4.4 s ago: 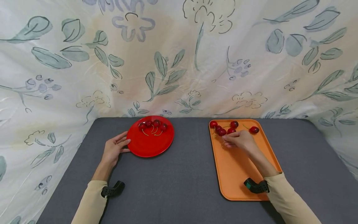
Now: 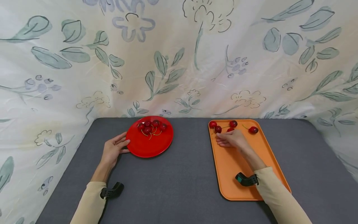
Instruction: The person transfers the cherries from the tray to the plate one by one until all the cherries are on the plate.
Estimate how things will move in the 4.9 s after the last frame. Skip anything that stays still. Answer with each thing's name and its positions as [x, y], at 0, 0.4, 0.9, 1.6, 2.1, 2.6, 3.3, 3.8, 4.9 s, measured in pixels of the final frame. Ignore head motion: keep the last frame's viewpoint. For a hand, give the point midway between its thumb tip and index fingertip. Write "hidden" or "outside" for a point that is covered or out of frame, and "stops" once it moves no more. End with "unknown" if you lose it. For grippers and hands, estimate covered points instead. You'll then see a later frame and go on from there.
red cherry: [218, 129] [218, 129] [218, 126] [195, 118] [172, 121] [156, 126] [155, 127] stops
right hand: [219, 136] [217, 135] [217, 133] [198, 126] [174, 130] [160, 134] [159, 135] [162, 133] [214, 119]

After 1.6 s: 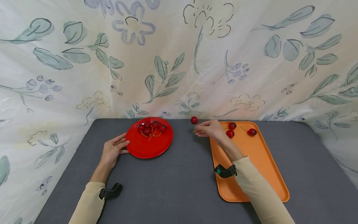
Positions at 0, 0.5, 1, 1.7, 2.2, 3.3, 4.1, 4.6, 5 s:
red cherry: [194, 120] [171, 123] [155, 128] [155, 129] stops
red cherry: [212, 127] [212, 127] [212, 127] [212, 127] [212, 127] [212, 127] [212, 127] [203, 119] [182, 121]
right hand: [197, 128] [174, 132] [159, 136] [158, 137] [161, 135] [213, 122] [214, 133] [205, 126] [184, 130]

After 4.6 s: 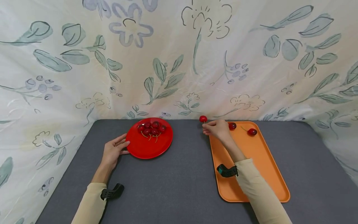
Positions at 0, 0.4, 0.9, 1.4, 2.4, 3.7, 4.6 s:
red cherry: [203, 119] [182, 122] [165, 130] [160, 133] [160, 136] stops
red cherry: [223, 131] [223, 131] [223, 131] [223, 131] [223, 131] [223, 131] [220, 123]
right hand: [205, 127] [184, 130] [167, 139] [163, 141] [166, 139] [222, 128] [218, 129]

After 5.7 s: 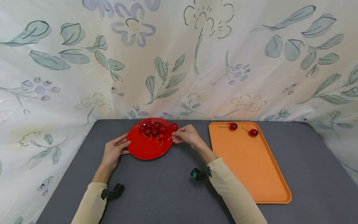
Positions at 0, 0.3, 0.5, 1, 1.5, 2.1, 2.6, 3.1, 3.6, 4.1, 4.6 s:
red cherry: [174, 127] [170, 130] [168, 132] stops
red cherry: [253, 133] [253, 133] [253, 133] [253, 133] [253, 133] [253, 133] [253, 133] [253, 132] [249, 136] [234, 135] [212, 136]
right hand: [173, 135] [169, 138] [168, 139] [168, 142] [176, 134] [224, 118] [244, 124] [245, 128] [246, 125] [229, 124] [210, 124]

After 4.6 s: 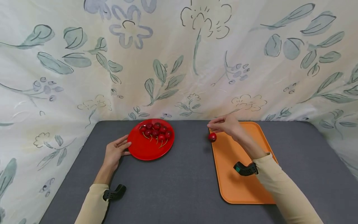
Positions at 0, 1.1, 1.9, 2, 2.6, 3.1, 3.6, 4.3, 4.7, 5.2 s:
red cherry: [213, 137] [166, 143] stops
red cherry: [234, 126] [234, 126] [234, 126] [234, 126] [234, 125] [233, 125] [234, 126] [233, 124] [222, 118] [198, 119]
right hand: [210, 125] [175, 135] [182, 131] [185, 129] [217, 125] [225, 131] [233, 131] [235, 130] [226, 124] [203, 124]

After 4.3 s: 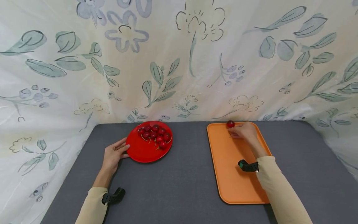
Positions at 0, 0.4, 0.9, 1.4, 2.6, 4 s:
red cherry: [230, 124] [220, 119] [196, 120] [170, 130] [152, 139] [144, 142]
right hand: [232, 130] [224, 125] [201, 125] [174, 134] [153, 144] [171, 132]

